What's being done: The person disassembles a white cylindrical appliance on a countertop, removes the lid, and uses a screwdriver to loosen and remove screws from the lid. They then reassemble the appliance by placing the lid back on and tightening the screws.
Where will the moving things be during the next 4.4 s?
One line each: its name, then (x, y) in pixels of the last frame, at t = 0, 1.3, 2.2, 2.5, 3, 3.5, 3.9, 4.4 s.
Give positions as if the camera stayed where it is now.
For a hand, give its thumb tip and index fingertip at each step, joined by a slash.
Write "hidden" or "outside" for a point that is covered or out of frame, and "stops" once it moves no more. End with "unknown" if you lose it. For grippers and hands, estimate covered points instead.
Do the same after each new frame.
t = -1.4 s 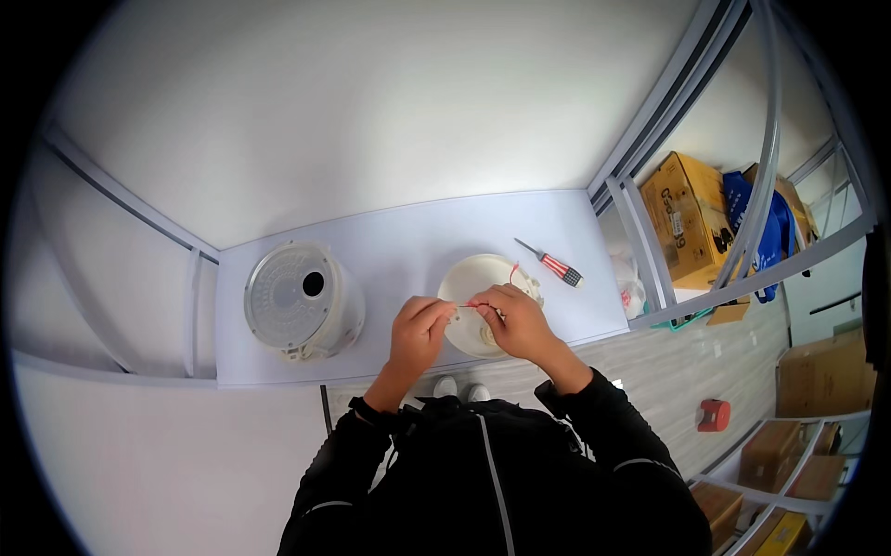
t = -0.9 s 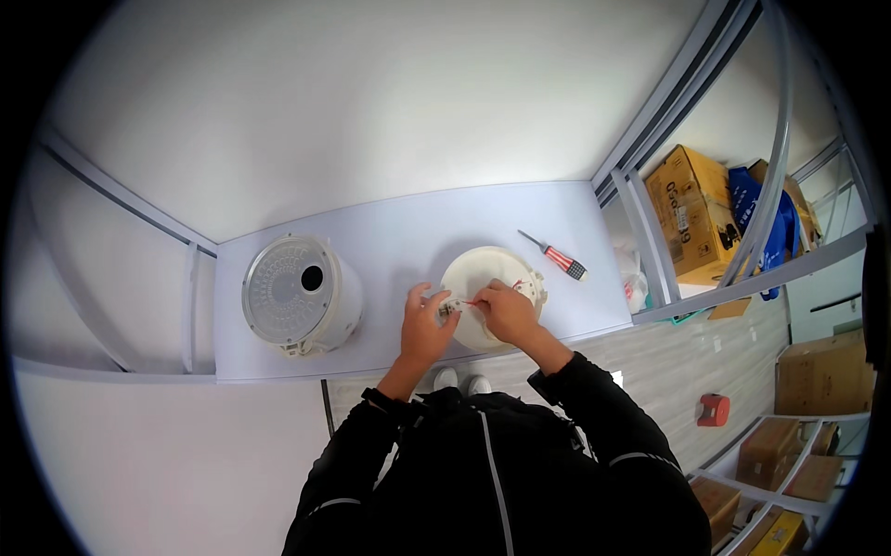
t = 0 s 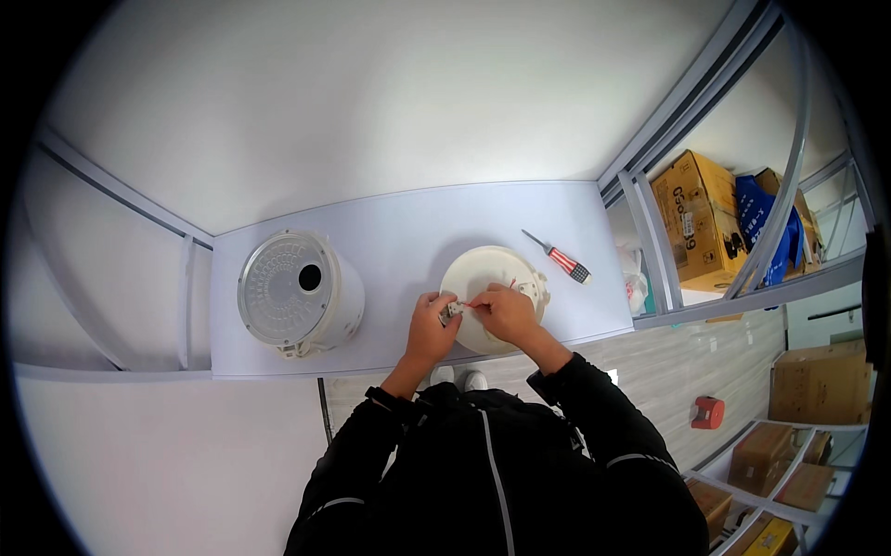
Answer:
white rice cooker lid: (491, 291) (490, 294) (495, 266) (499, 253) (510, 255) (486, 260) (385, 290) (287, 313)
thin red wire: (475, 304) (493, 308) (493, 281) (510, 271) (487, 262) hidden hidden hidden
left hand: (458, 318)/(453, 297) (458, 314)/(451, 295) (488, 317)/(475, 274) (493, 315)/(505, 268) (492, 315)/(516, 274) (480, 326)/(476, 301) (370, 339)/(363, 295) (235, 330)/(262, 300)
right hand: (477, 308)/(473, 308) (531, 284)/(534, 271) (541, 283)/(542, 273) (552, 274)/(552, 263) (541, 293)/(554, 252) (520, 307)/(534, 255) (448, 313)/(458, 264) (335, 310)/(364, 250)

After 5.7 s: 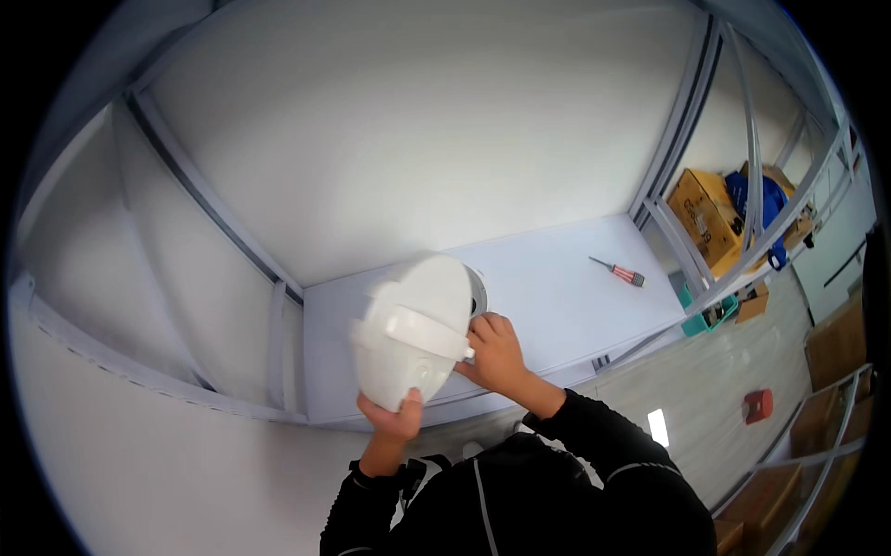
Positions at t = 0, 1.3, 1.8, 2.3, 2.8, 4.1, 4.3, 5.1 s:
white rice cooker lid: (414, 331) (373, 323) (404, 326) (402, 325) (428, 320) (437, 305) stops
white rice cooker body: (475, 300) (463, 311) (469, 325) (465, 307) hidden (451, 361) stops
left hand: (411, 393)/(380, 360) (369, 377)/(344, 339) (363, 352)/(370, 323) (364, 353)/(370, 323) (376, 342)/(398, 317) (416, 315)/(394, 302) (420, 317)/(397, 304) (422, 318)/(389, 308)
right hand: (456, 362)/(457, 337) (448, 358)/(451, 342) (501, 335)/(482, 320) (458, 360)/(460, 338) (483, 302)/(493, 267) (470, 290)/(486, 263) stops

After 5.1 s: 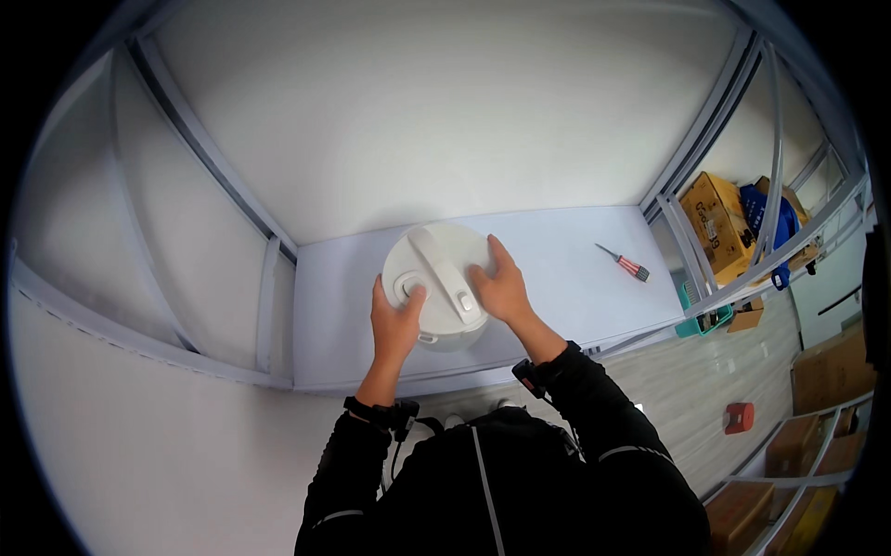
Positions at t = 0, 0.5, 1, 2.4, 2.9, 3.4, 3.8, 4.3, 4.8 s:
white rice cooker lid: (439, 278) (436, 278) (440, 280) (462, 286) (455, 292) (461, 286) (461, 286) (465, 278) (488, 232)
white rice cooker body: (448, 338) (448, 338) (446, 341) (456, 351) (450, 352) (447, 350) (444, 345) (439, 334) (445, 297)
left hand: (420, 287)/(386, 274) (392, 283)/(380, 274) (403, 288)/(387, 280) (429, 316)/(398, 280) (450, 349)/(401, 290) (454, 345)/(406, 288) (453, 346)/(404, 288) (452, 345)/(408, 287) (436, 335)/(425, 302)
right hand: (473, 268)/(492, 240) (469, 268)/(491, 238) (473, 265)/(491, 235) (494, 318)/(528, 280) (446, 315)/(446, 290) (455, 307)/(458, 293) (455, 305)/(459, 292) (459, 284)/(462, 273) (490, 192)/(484, 210)

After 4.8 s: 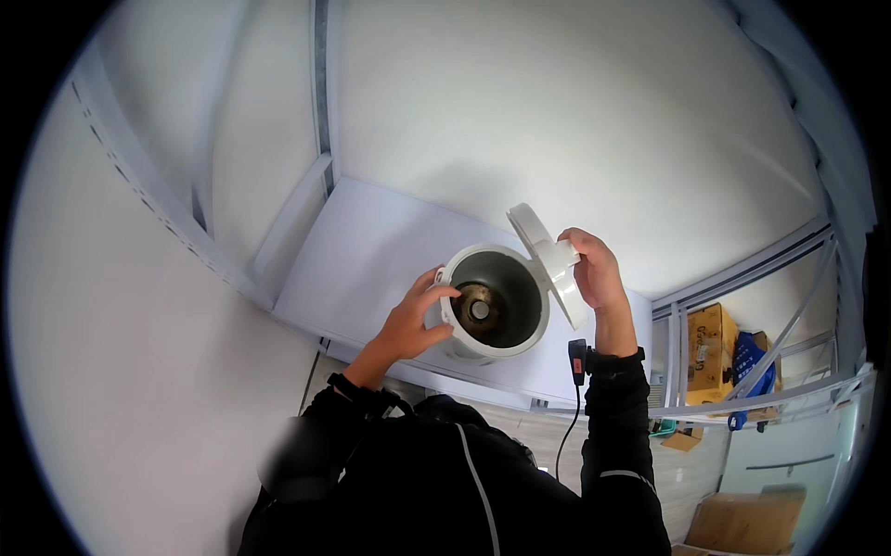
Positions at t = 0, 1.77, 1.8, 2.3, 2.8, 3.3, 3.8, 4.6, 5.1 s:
white rice cooker lid: (548, 264) (574, 249) (574, 250) (603, 246) stops
white rice cooker body: (490, 303) (483, 298) (483, 298) (487, 303) (491, 304) (539, 318) (578, 337) (601, 345) (601, 346)
red-handled screwdriver: (624, 348) (624, 348) (624, 348) (624, 348) (624, 348) (624, 348) (624, 348) (643, 345) (648, 343)
left hand: (452, 330)/(457, 295) (440, 312)/(447, 272) (441, 313)/(447, 273) (447, 328)/(448, 285) (452, 339)/(449, 289) (500, 367)/(514, 328) (547, 379)/(555, 357) (576, 374)/(586, 347) (591, 363)/(595, 322)
right hand: (577, 233)/(559, 244) (564, 298)/(588, 274) (566, 298)/(590, 274) (523, 316)/(522, 310) (543, 338)/(542, 337) (574, 360)/(583, 343) (615, 364)/(620, 349) (640, 354)/(648, 349) (645, 346)/(657, 327)

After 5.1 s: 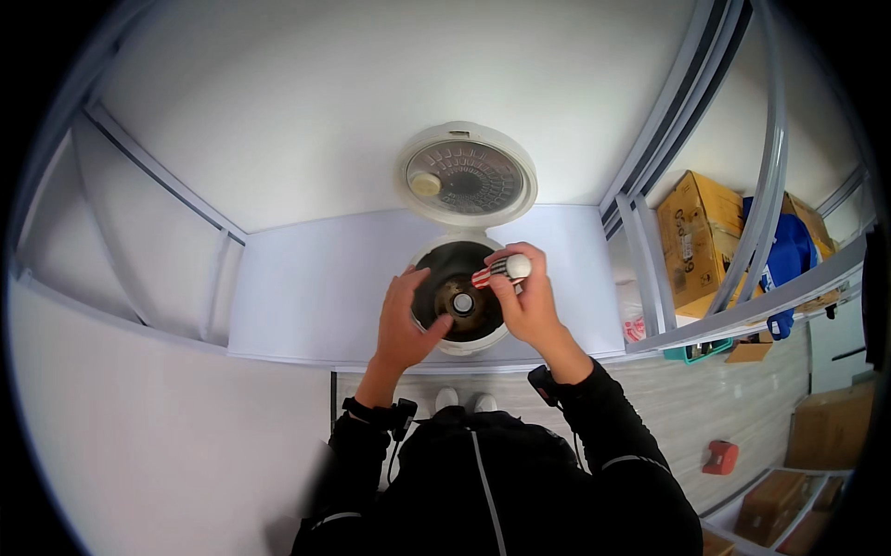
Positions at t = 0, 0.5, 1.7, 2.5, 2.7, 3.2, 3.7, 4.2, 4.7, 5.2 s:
red-handled screwdriver: (497, 272) (495, 282) (484, 283) (492, 285) (489, 285) (488, 282) (594, 266) (533, 289) (526, 291) (533, 311)
left hand: (448, 319)/(427, 272) (463, 346)/(418, 268) (464, 347)/(427, 275) (464, 347)/(431, 278) (463, 346)/(431, 279) (463, 346)/(431, 279) (452, 327)/(435, 283) (454, 311)/(446, 284) (453, 311)/(444, 280) (455, 311)/(441, 276)
right hand: (492, 278)/(508, 245) (487, 286)/(505, 259) (479, 289)/(493, 265) (486, 288)/(501, 268) (484, 287)/(499, 266) (485, 286)/(501, 263) (594, 279)/(617, 278) (537, 320)/(533, 307) (526, 317)/(526, 306) (533, 289)/(544, 264)

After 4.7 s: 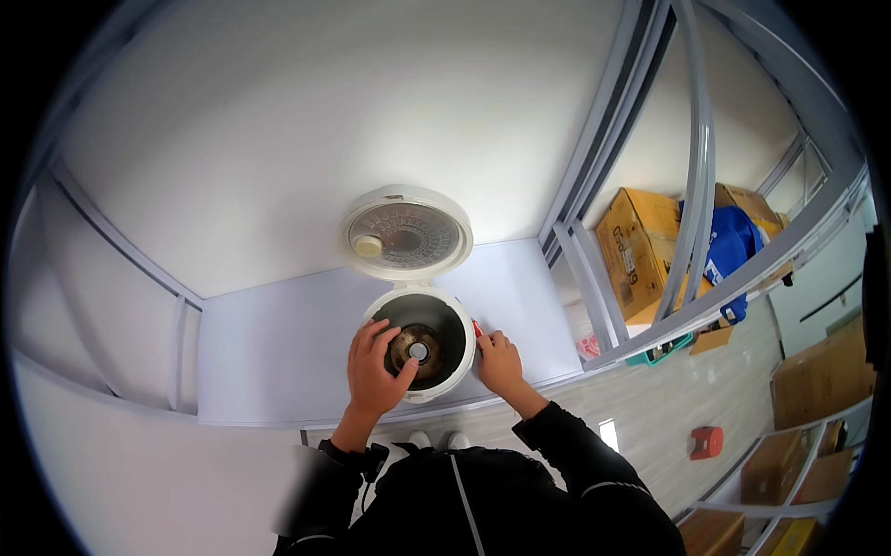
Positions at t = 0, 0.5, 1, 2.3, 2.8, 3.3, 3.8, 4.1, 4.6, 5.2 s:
white rice cooker lid: (406, 234) (406, 234) (405, 237) (419, 333) (419, 336) (421, 336) (420, 337) (417, 336) (391, 335) (355, 343)
white rice cooker body: (418, 343) (418, 343) (418, 343) (418, 343) (418, 343) (419, 363) (420, 384) (421, 396) (409, 390) (364, 400)
left hand: (409, 360)/(397, 332) (412, 359)/(394, 328) (417, 363)/(395, 327) (391, 381)/(356, 337) (386, 356)/(361, 325) (386, 357)/(363, 326) (391, 360)/(362, 326) (393, 370)/(356, 330) (337, 347)/(330, 334) (315, 343)/(302, 323)
right hand: (481, 355)/(480, 344) (484, 327)/(491, 303) (441, 267)/(454, 215) (467, 377)/(460, 347) (452, 345)/(467, 303) (446, 347)/(462, 306) (449, 347)/(464, 304) (455, 344)/(474, 304) (445, 382)/(448, 335) (387, 428)/(373, 384)

